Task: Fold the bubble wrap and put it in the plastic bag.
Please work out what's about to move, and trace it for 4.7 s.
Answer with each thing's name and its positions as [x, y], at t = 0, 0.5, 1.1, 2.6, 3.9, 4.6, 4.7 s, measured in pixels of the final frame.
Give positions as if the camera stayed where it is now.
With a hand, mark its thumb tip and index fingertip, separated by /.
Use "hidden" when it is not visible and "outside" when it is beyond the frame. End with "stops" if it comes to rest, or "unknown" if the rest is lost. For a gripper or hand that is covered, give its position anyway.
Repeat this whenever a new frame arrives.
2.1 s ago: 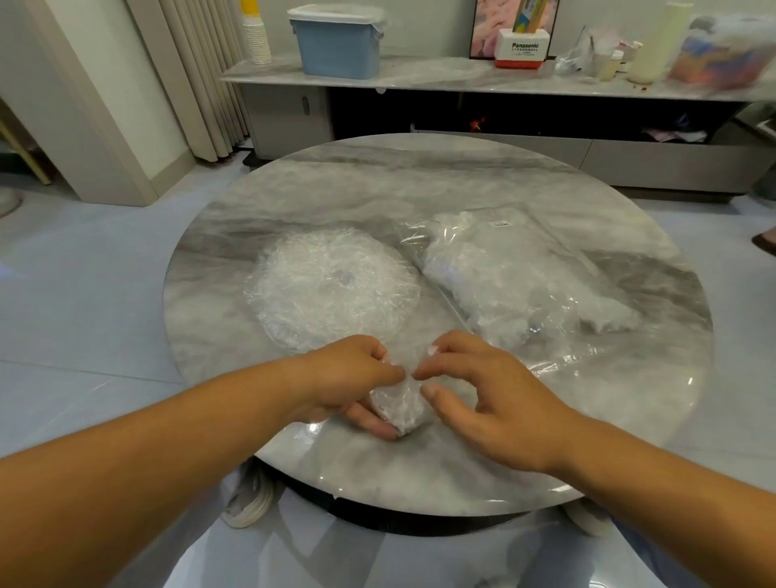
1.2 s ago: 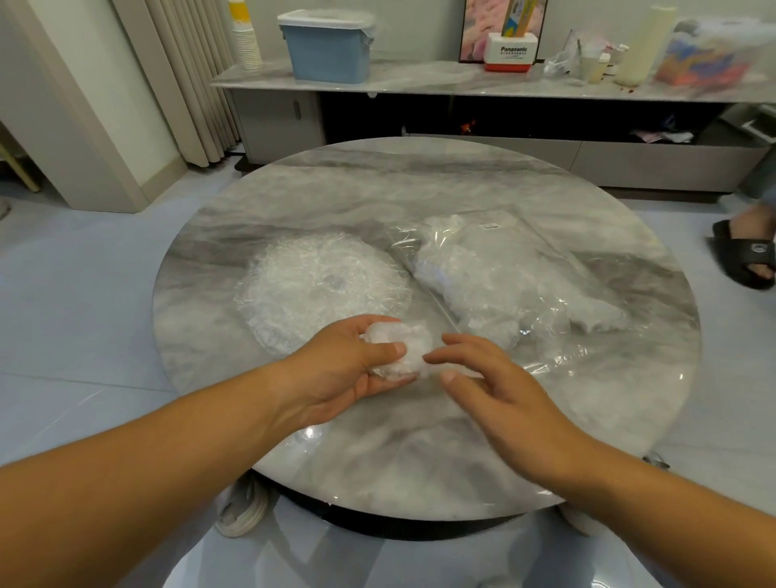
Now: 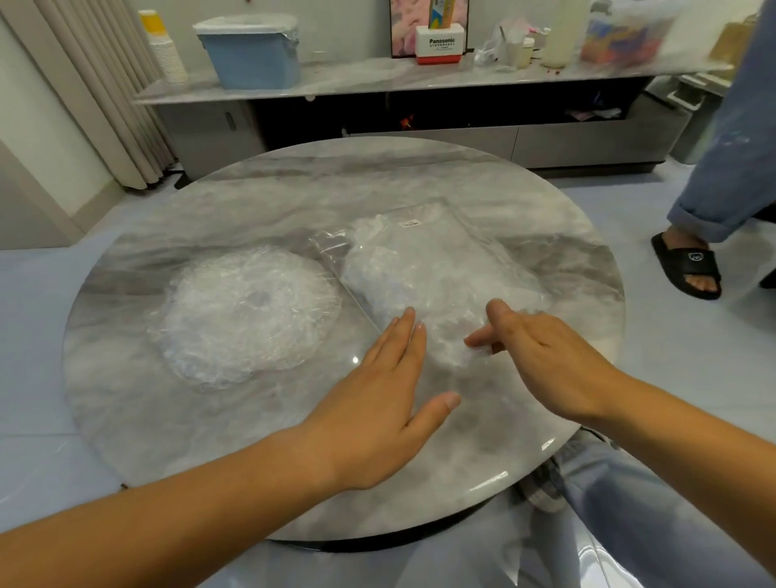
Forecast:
clear plastic bag: [430, 279] [413, 278] [416, 272] [425, 284] stops
clear bubble wrap piece: hidden hidden hidden [276, 391] [277, 396] [259, 410] [241, 407]
left hand: [456, 399]/[425, 317] [445, 417]/[426, 327] [422, 414]/[409, 335] [263, 472]/[272, 428] [261, 395]/[218, 374] [257, 410]/[213, 353] [248, 439]/[215, 353]
right hand: [498, 297]/[460, 340] [491, 249]/[426, 283] [490, 264]/[458, 293] [289, 485]/[298, 466] [273, 338]/[297, 368] [247, 394]/[251, 407] [249, 438]/[264, 443]

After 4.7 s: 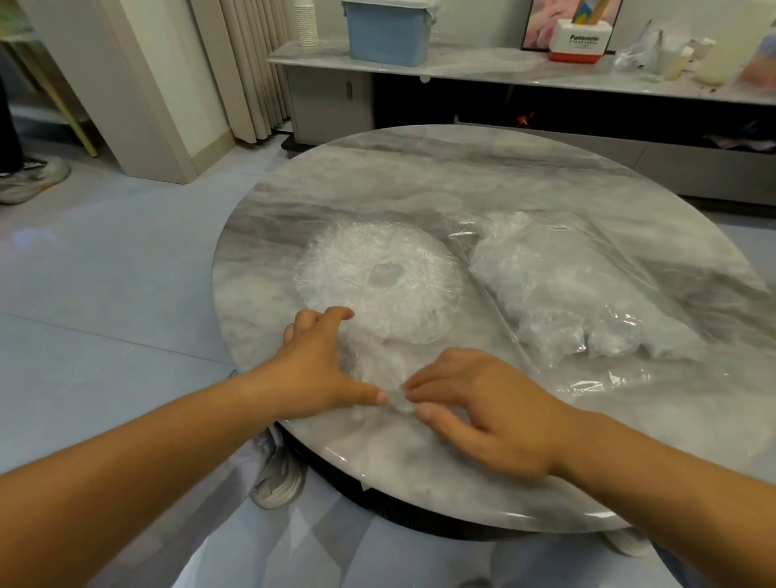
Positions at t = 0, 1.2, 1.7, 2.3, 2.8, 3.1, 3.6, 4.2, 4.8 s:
clear bubble wrap piece: [390, 370] [434, 407] [426, 395] [456, 405] [456, 422] [460, 411] [476, 379] [474, 393] [551, 353]
left hand: [393, 402]/[358, 313] [416, 397]/[377, 386] [437, 381]/[417, 384] [440, 398]/[460, 378] [479, 405]/[457, 375] [465, 403]/[449, 395] [479, 380]/[496, 360] [475, 336]/[509, 385] [545, 354]/[545, 315]
right hand: [416, 402]/[410, 410] [466, 486]/[450, 458] [448, 469]/[434, 435] [475, 485]/[452, 445] [478, 505]/[463, 466] [487, 488]/[465, 438] [565, 326]/[508, 351] [528, 424]/[491, 372] [620, 330]/[558, 368]

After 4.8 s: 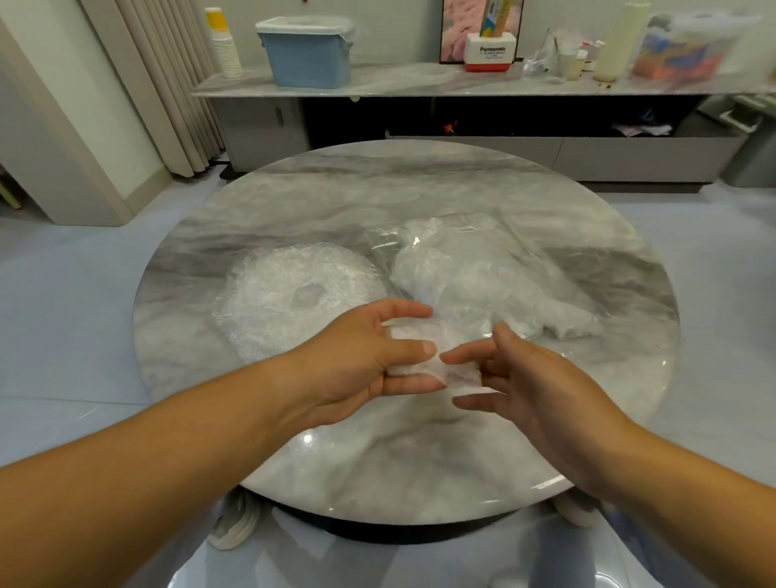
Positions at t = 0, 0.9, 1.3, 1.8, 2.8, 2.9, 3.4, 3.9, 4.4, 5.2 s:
clear plastic bag: [485, 276] [484, 258] [486, 267] [482, 267] [468, 289] stops
clear bubble wrap piece: [439, 352] [574, 323] hidden hidden hidden hidden hidden hidden hidden hidden
clear bubble wrap piece: hidden hidden hidden hidden hidden hidden [299, 315] [337, 376] [343, 393] [349, 391]
left hand: [435, 353]/[437, 316] [578, 337]/[548, 276] [579, 361]/[558, 294] [556, 371]/[542, 304] [411, 339]/[406, 293] [364, 345]/[357, 312] [309, 349]/[306, 300] [330, 459]/[336, 402] [316, 463]/[321, 390] [322, 397]/[284, 379]
right hand: [484, 322]/[445, 365] [668, 296]/[582, 322] [660, 251]/[558, 275] [640, 268]/[572, 289] [508, 257]/[481, 283] [415, 310]/[404, 325] [372, 377]/[411, 388] [362, 466]/[355, 440] [394, 410]/[367, 416] [336, 326]/[338, 358]

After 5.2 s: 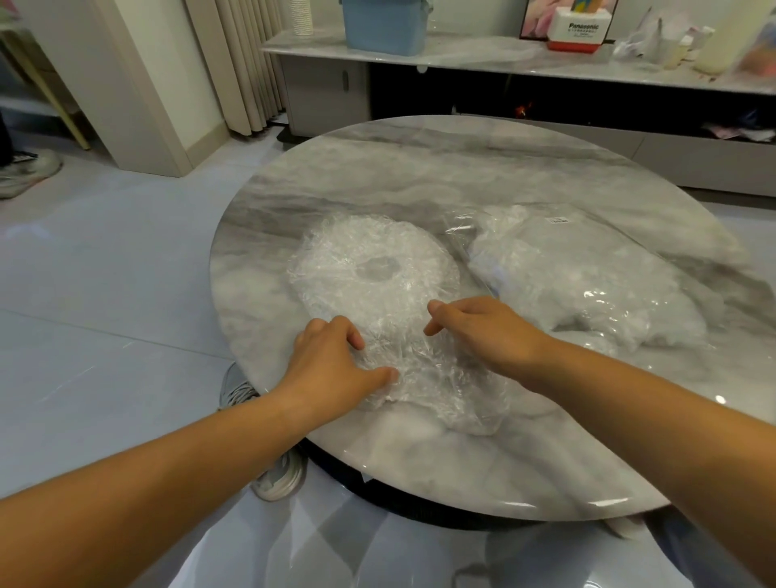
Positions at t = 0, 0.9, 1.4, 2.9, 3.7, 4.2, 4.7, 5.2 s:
clear bubble wrap piece: [430, 370] [382, 393] [379, 389] [436, 411] [467, 397] [457, 385] [581, 347] [672, 354]
left hand: [401, 372]/[363, 348] [403, 371]/[363, 353] [383, 358]/[343, 362] [440, 399]/[419, 378] [470, 391]/[477, 371] [477, 357]/[474, 365] [584, 339]/[582, 298] [654, 384]/[603, 323]
right hand: [428, 302]/[422, 334] [412, 433]/[418, 436] [407, 450]/[389, 411] [474, 479]/[451, 448] [541, 337]/[482, 343] [515, 417]/[478, 365] [696, 319]/[602, 355] outside/[696, 356]

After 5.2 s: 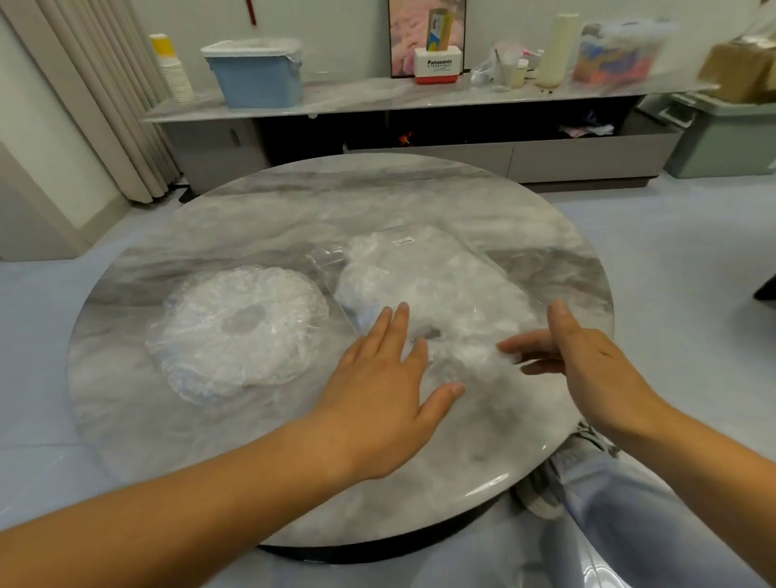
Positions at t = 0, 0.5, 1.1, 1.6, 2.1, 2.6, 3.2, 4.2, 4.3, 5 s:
clear plastic bag: [430, 289] [413, 281] [406, 285] [410, 277] [416, 284] [420, 296] [411, 294] [428, 284] stops
clear bubble wrap piece: hidden hidden hidden hidden hidden hidden hidden [283, 354] [303, 373] [316, 385]
left hand: [457, 381]/[430, 332] [459, 398]/[430, 307] [435, 422]/[420, 337] [430, 433]/[417, 345] [417, 434]/[419, 354] [404, 432]/[411, 375] [382, 418]/[387, 354] [257, 413]/[270, 386] [267, 442]/[284, 410] [292, 438]/[296, 419]
right hand: [558, 294]/[498, 345] [494, 269]/[425, 307] [481, 264]/[430, 295] [455, 254]/[391, 295] [509, 261]/[461, 293] [467, 298]/[434, 349] [458, 306]/[449, 331] [319, 365]/[345, 368] [336, 370]/[356, 369] [329, 443]/[336, 444]

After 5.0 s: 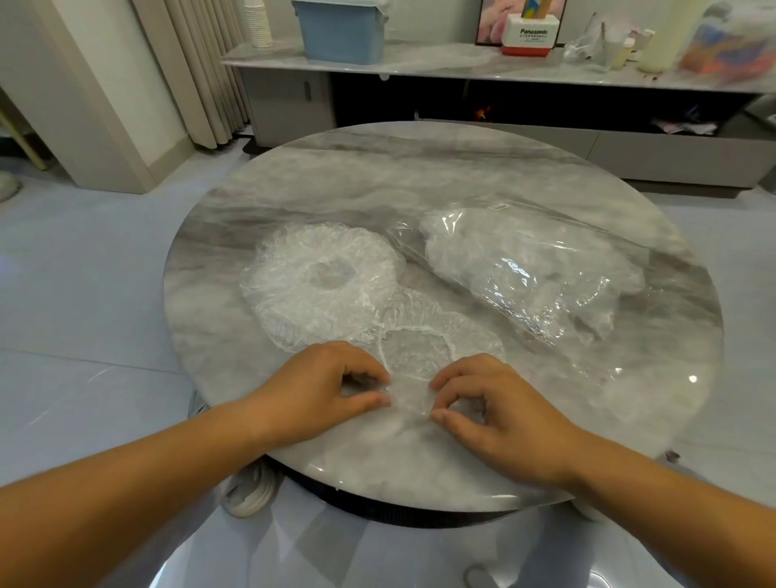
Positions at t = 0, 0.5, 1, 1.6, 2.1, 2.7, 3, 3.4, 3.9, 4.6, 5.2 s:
clear bubble wrap piece: [418, 352] [412, 352] [404, 348] [391, 362] [401, 378] [411, 381] [434, 382] [434, 389] [430, 408] [438, 378] [439, 405]
left hand: [391, 399]/[392, 382] [392, 359]/[374, 367] [393, 352]/[373, 348] [384, 347]/[346, 282] [403, 363]/[371, 342] [409, 364]/[385, 365] [420, 373]/[420, 369] [422, 404]/[444, 373] [444, 396]/[426, 363] [434, 354]/[420, 338] [435, 383]/[414, 361]
right hand: [433, 411]/[432, 413] [430, 366]/[434, 361] [381, 329]/[395, 293] [399, 345]/[395, 344] [421, 398]/[417, 405] [428, 439]/[413, 413] [446, 437]/[426, 421] [455, 439]/[435, 421] [464, 456]/[445, 442] [492, 330]/[470, 334] [482, 332]/[458, 348]

